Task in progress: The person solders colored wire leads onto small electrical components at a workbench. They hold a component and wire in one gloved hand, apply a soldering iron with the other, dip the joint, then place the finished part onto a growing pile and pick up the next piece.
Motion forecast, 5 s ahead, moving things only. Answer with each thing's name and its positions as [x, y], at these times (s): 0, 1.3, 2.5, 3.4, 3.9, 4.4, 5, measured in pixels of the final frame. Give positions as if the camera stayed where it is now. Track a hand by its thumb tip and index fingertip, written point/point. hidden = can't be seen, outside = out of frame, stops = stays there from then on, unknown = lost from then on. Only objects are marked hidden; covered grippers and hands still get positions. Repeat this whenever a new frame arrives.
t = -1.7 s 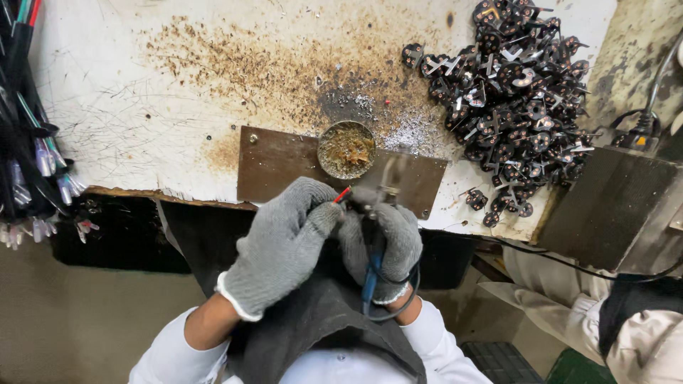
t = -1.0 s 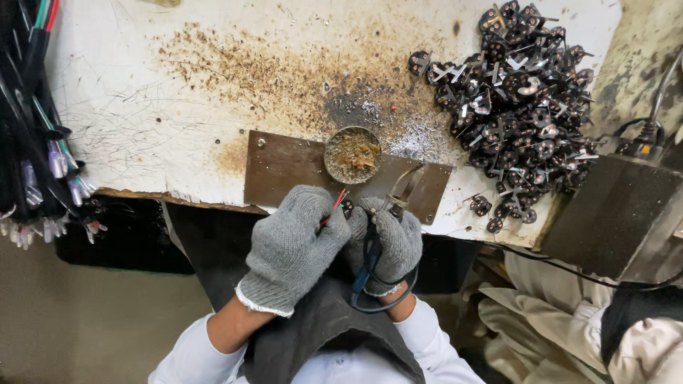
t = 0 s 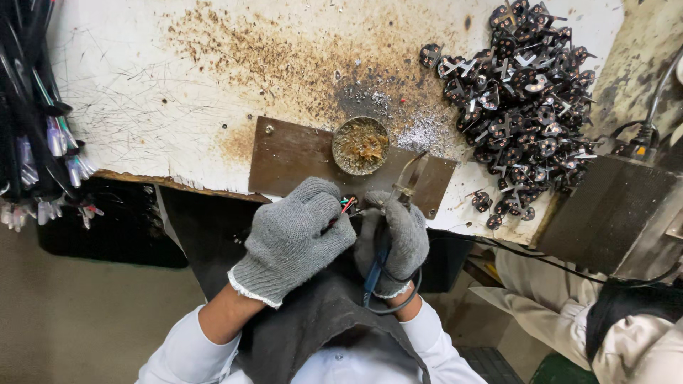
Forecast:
blue-handled soldering iron: [386, 226] [428, 264] [400, 271] [497, 257] [461, 222] [428, 212] [362, 223]
black cable with colored leads: [335, 218] [337, 217] [344, 212] [339, 217] [341, 207] [286, 198] [288, 198]
round black socket component: [350, 204] [351, 206] [350, 205] [352, 204] [349, 202] [304, 181] [306, 181]
round black socket component: hidden hidden hidden hidden [437, 198] [386, 181] [386, 181]
left hand: [346, 220]/[332, 215] [354, 221]/[332, 214] [352, 224]/[333, 218] [351, 217]/[336, 214] [345, 215]/[328, 214] [301, 195]/[285, 190] [309, 198]/[287, 191]
right hand: [374, 206]/[377, 197] [390, 262]/[394, 239] [370, 274]/[381, 245] [477, 228]/[511, 228] [446, 202]/[478, 197] [401, 188]/[416, 174] [353, 198]/[364, 190]

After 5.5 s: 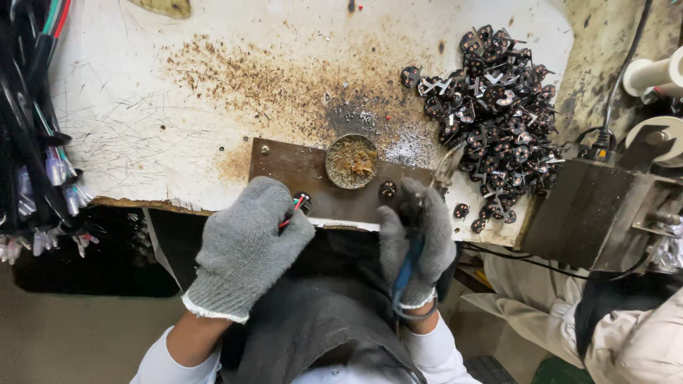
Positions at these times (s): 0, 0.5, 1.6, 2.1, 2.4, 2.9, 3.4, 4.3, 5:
blue-handled soldering iron: [423, 224] [382, 221] [409, 216] [480, 242] [453, 255] [417, 231] [433, 247] [384, 266] [408, 254]
black cable with colored leads: [288, 219] [314, 228] hidden hidden hidden hidden hidden hidden hidden
round black socket component: [303, 201] [330, 211] hidden hidden hidden hidden hidden hidden hidden
black cable with colored leads: hidden hidden hidden hidden hidden hidden hidden [328, 262] [348, 254]
left hand: [303, 214]/[285, 215] [326, 225]/[312, 224] outside [17, 41]/outside outside [135, 229]/[43, 244] [68, 167]/[19, 162] [347, 272]/[340, 236] [342, 251]/[343, 257]
right hand: [388, 208]/[422, 190] [369, 219]/[366, 198] [377, 214]/[400, 191] [456, 220]/[485, 205] [427, 221]/[452, 212] [400, 210]/[420, 192] [415, 227]/[436, 200] [370, 255]/[393, 230] [369, 253]/[398, 226]

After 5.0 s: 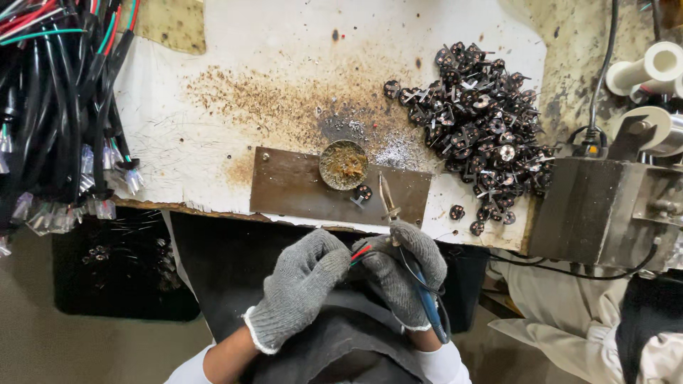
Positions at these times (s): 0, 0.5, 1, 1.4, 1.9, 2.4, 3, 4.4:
blue-handled soldering iron: [409, 259] [401, 260] [407, 238] [416, 228] [372, 233] [424, 271] [409, 282] [410, 282]
round black socket component: [363, 193] [363, 193] [363, 193] [363, 193] [349, 207] [344, 209] [345, 211] [346, 214]
black cable with colored leads: [350, 259] [343, 275] [342, 239] [320, 190] [317, 229] [326, 233] [331, 241] [333, 242]
left hand: [343, 255]/[345, 262] [355, 278]/[343, 278] [351, 235]/[346, 228] [337, 185]/[320, 190] [329, 228]/[320, 213] [338, 233]/[331, 221] [348, 238]/[339, 227] [346, 237]/[340, 226]
right hand: [371, 260]/[397, 231] [363, 255]/[376, 241] [378, 227]/[407, 210] [386, 216]/[417, 199] [351, 221]/[361, 202] [393, 266]/[393, 249] [380, 279]/[386, 256] [391, 275]/[395, 250]

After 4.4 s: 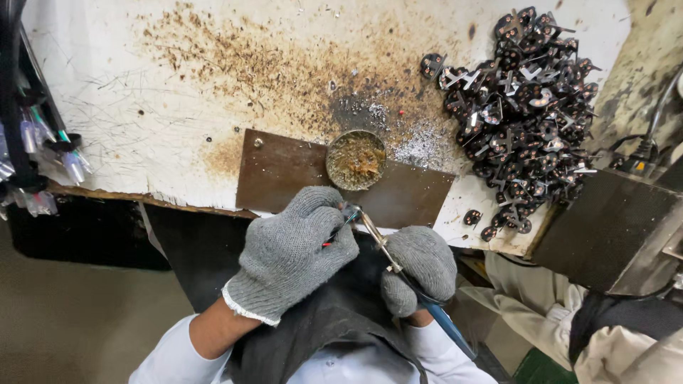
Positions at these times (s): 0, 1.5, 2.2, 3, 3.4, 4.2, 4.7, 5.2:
blue-handled soldering iron: [411, 283] [438, 242] [435, 267] [424, 236] [377, 248] [370, 243] [372, 246] [424, 274]
round black socket component: [352, 213] [356, 210] [355, 245] [350, 235] [347, 230] [345, 222] [343, 216] [341, 214]
black cable with colored leads: [332, 236] [334, 226] [342, 259] [331, 200] [323, 231] [328, 206] [322, 228] [327, 229]
left hand: [347, 232]/[341, 219] [349, 219]/[338, 211] [348, 274]/[345, 260] [339, 190]/[318, 199] [332, 232]/[326, 230] [346, 205]/[327, 206] [339, 231]/[326, 221] [341, 230]/[327, 215]
right hand: [392, 275]/[397, 244] [415, 222]/[444, 192] [389, 261]/[433, 226] [389, 211]/[420, 208] [330, 237]/[357, 226] [353, 219]/[358, 207] [351, 217]/[358, 226] [392, 262]/[393, 239]

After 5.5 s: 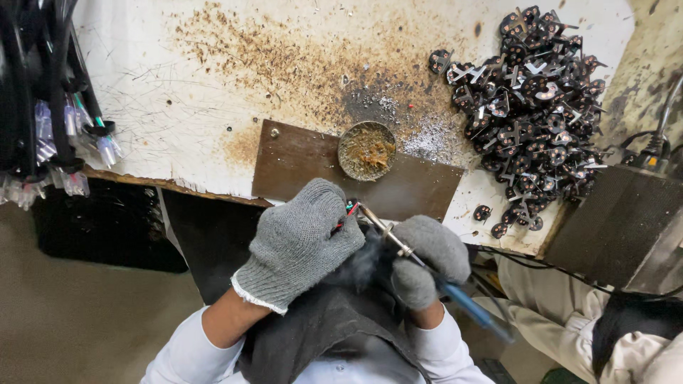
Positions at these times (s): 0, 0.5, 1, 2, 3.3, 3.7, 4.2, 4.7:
right hand: [396, 265]/[399, 237] [391, 249]/[394, 235] [393, 251]/[393, 234] [395, 253]/[398, 236] [392, 276]/[397, 243] [396, 254]/[398, 233] [390, 252]/[394, 234] [398, 257]/[405, 232]

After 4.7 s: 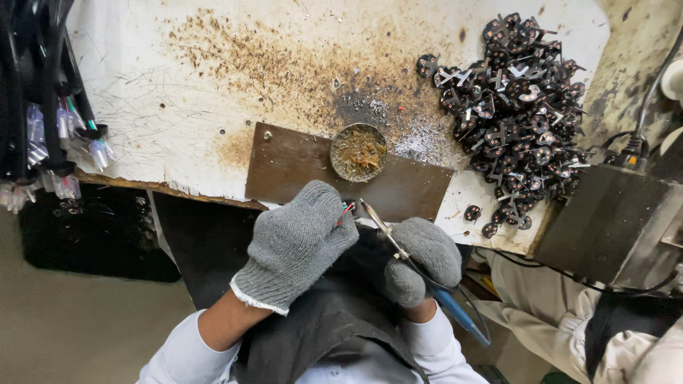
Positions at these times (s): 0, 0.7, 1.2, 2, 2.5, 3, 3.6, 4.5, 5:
blue-handled soldering iron: [420, 272] [468, 261] [474, 242] [471, 254] [394, 214] [395, 258] [381, 197] [405, 221] [420, 240]
round black socket component: [349, 207] [354, 205] [321, 191] [326, 196] [332, 199] [310, 212] hidden hidden hidden
black cable with colored leads: [340, 220] [348, 215] [313, 205] [313, 213] [315, 215] [275, 234] hidden hidden hidden
round black socket component: [472, 212] [472, 212] [459, 214] [439, 216] [415, 211] [388, 205] hidden hidden hidden
black cable with colored leads: hidden hidden hidden hidden hidden hidden hidden outside [77, 85]
left hand: [352, 226]/[337, 214] [354, 218]/[343, 210] [321, 202]/[309, 204] [328, 209]/[312, 210] [332, 211]/[319, 208] [287, 234]/[276, 210] unknown
right hand: [391, 259]/[397, 234] [454, 256]/[491, 237] [460, 210]/[490, 202] [450, 218]/[484, 216] [394, 207]/[400, 182] [387, 222]/[395, 209] [368, 194]/[382, 183] [399, 192]/[401, 183] [406, 224]/[397, 232]

